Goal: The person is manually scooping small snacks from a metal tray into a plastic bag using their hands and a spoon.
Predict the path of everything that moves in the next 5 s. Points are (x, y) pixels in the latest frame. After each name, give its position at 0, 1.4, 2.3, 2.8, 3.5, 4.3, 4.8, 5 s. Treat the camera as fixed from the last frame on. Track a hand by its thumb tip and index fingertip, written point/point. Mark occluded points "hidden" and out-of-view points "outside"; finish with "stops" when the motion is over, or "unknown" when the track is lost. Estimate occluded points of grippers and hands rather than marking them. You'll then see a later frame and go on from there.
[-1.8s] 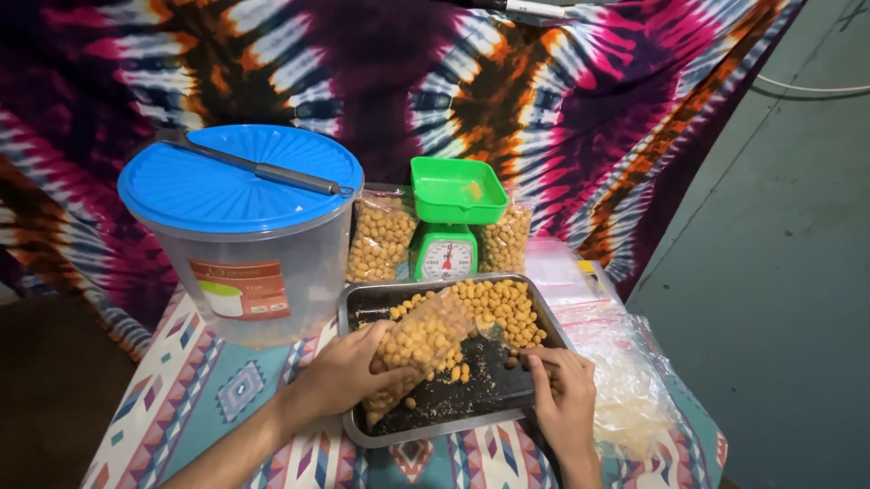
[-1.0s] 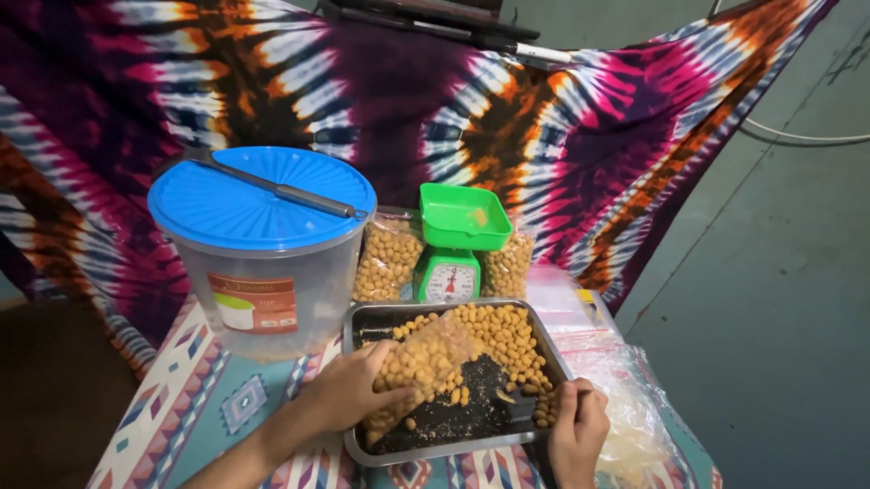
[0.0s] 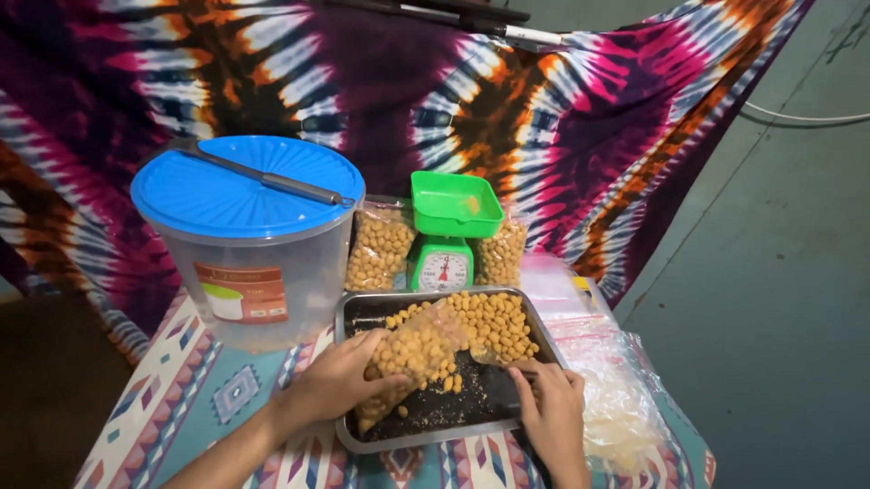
right hand: (513, 373)/(509, 370) (536, 369)/(522, 372) (518, 369)/(514, 374) (525, 369)/(517, 370) (526, 368)/(519, 369) (554, 374)/(542, 375) (541, 368)/(540, 392) (531, 368)/(530, 382)

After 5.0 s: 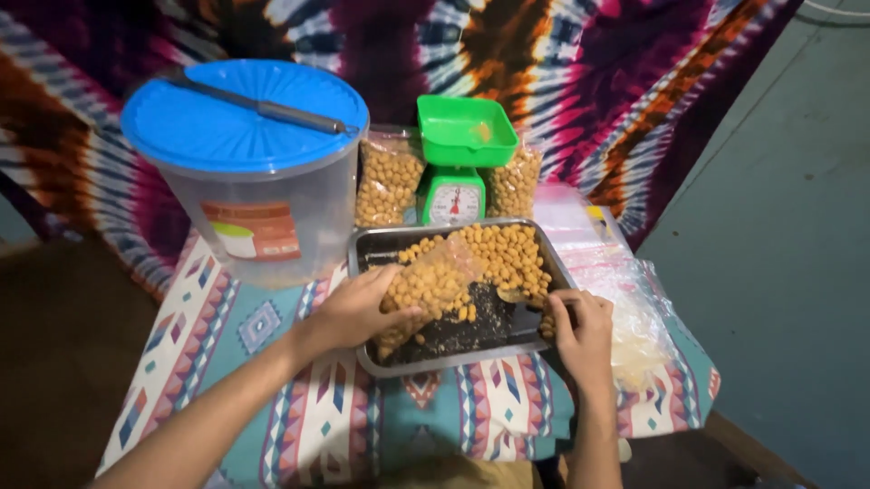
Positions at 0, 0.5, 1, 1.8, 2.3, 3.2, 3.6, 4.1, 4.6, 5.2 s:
metal spoon: (533, 302) (533, 297) (530, 280) (533, 296) (525, 284) (524, 296) (529, 294) (532, 305) (529, 297) (528, 289)
right hand: (550, 295)/(549, 308) (559, 299)/(552, 300) (564, 307)/(552, 302) (549, 297)/(548, 304) (557, 307)/(549, 304) (540, 303)/(534, 303) (552, 301)/(544, 302) (566, 300)/(557, 313) (545, 300)/(542, 304) (551, 301)/(543, 304)

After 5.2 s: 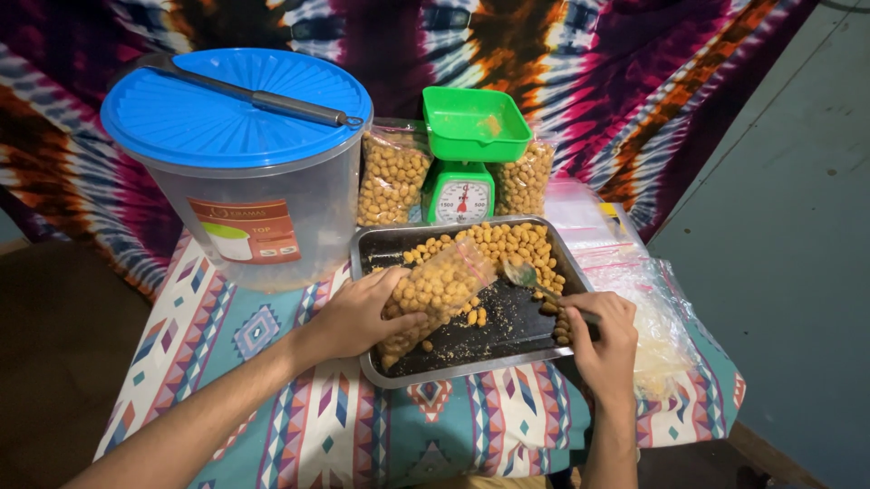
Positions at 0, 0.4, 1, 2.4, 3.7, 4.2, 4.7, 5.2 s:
clear plastic bag of snacks: (434, 293) (434, 293) (434, 294) (431, 295) (415, 282) (407, 277) (401, 271) (393, 266)
metal spoon: (545, 291) (551, 306) (541, 296) (532, 301) (530, 292) (469, 347) (516, 291) hidden
left hand: (425, 318)/(413, 278) (425, 319)/(412, 277) (424, 319)/(411, 277) (424, 320)/(413, 278) (402, 293)/(402, 271) (399, 286)/(393, 263) (409, 281)/(393, 253) (392, 277)/(375, 233)
right hand: (570, 303)/(562, 307) (588, 299)/(579, 313) (557, 304)/(555, 309) (548, 311)/(545, 311) (548, 314)/(541, 301) (513, 354)/(495, 353) (539, 307)/(529, 303) (449, 290)/(429, 282)

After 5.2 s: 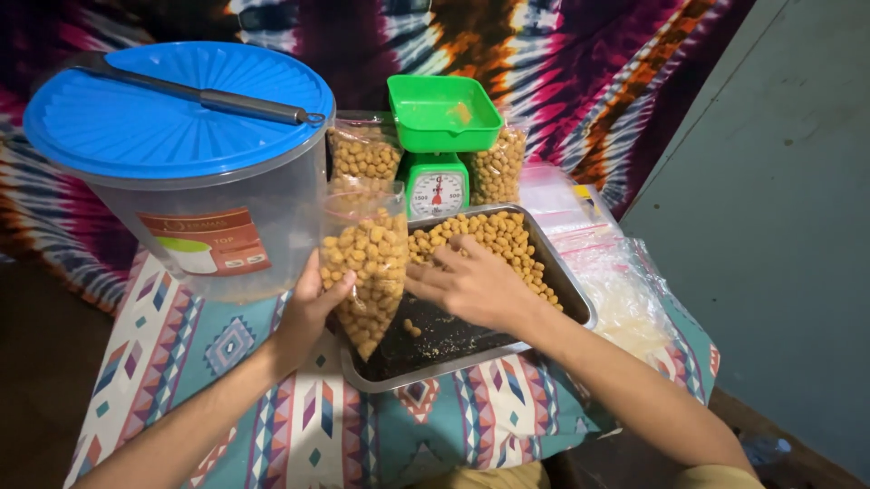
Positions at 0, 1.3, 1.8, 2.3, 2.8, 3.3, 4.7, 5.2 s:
clear plastic bag of snacks: (364, 266) (379, 278) (402, 289) (403, 288) (404, 290) (403, 291) (407, 288) (410, 290)
metal spoon: hidden (540, 311) (528, 260) (545, 248) (476, 282) (459, 291) (514, 290) (523, 283)
left hand: (364, 278)/(343, 234) (389, 287)/(375, 265) (399, 315)/(389, 286) (391, 309)/(384, 263) (391, 314)/(387, 262) (409, 350)/(388, 260) (408, 338)/(387, 280) (408, 336)/(390, 279)
right hand: (425, 286)/(403, 280) (587, 301)/(574, 304) (569, 268)/(560, 262) (581, 253)/(567, 246) (500, 281)/(485, 288) (472, 303)/(471, 314) (529, 290)/(523, 301) (546, 290)/(532, 292)

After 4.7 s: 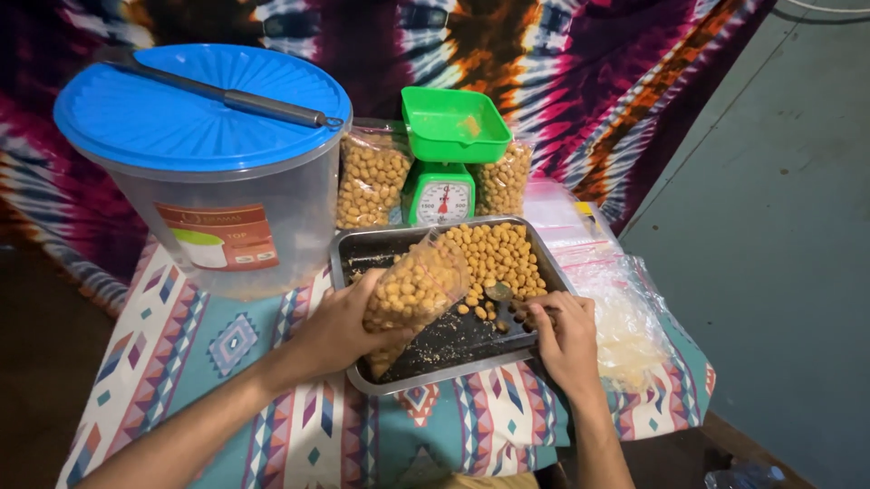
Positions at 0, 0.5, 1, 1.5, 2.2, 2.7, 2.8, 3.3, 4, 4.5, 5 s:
metal spoon: (517, 302) (526, 294) (528, 305) (515, 298) (515, 283) (513, 306) (506, 304) (510, 298) (512, 285) (529, 302) (527, 295)
right hand: (532, 302)/(526, 312) (549, 303)/(535, 304) (561, 301)/(546, 313) (530, 303)/(527, 311) (539, 315)/(527, 308) (532, 309)/(530, 319) (521, 311)/(518, 316) (520, 310)/(514, 306) (533, 313)/(521, 302) (553, 298)/(544, 315) (533, 299)/(531, 306)

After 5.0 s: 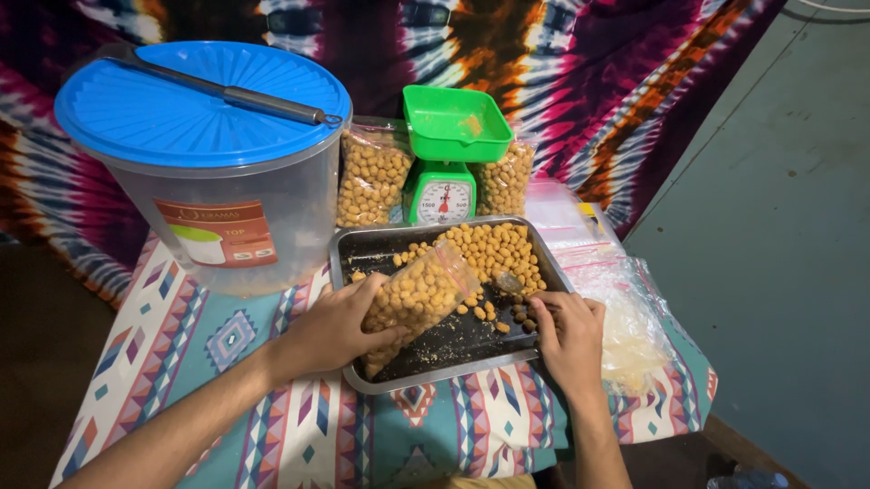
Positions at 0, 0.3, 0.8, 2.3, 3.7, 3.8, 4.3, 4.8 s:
metal spoon: (527, 295) (517, 298) (512, 294) (522, 301) (517, 286) (518, 296) (506, 303) (516, 298)
right hand: (533, 300)/(532, 306) (527, 303)/(526, 313) (519, 310)/(515, 309) (543, 304)/(532, 315) (537, 309)/(525, 306) (539, 305)/(527, 308) (516, 312)/(512, 313) (531, 304)/(525, 310)

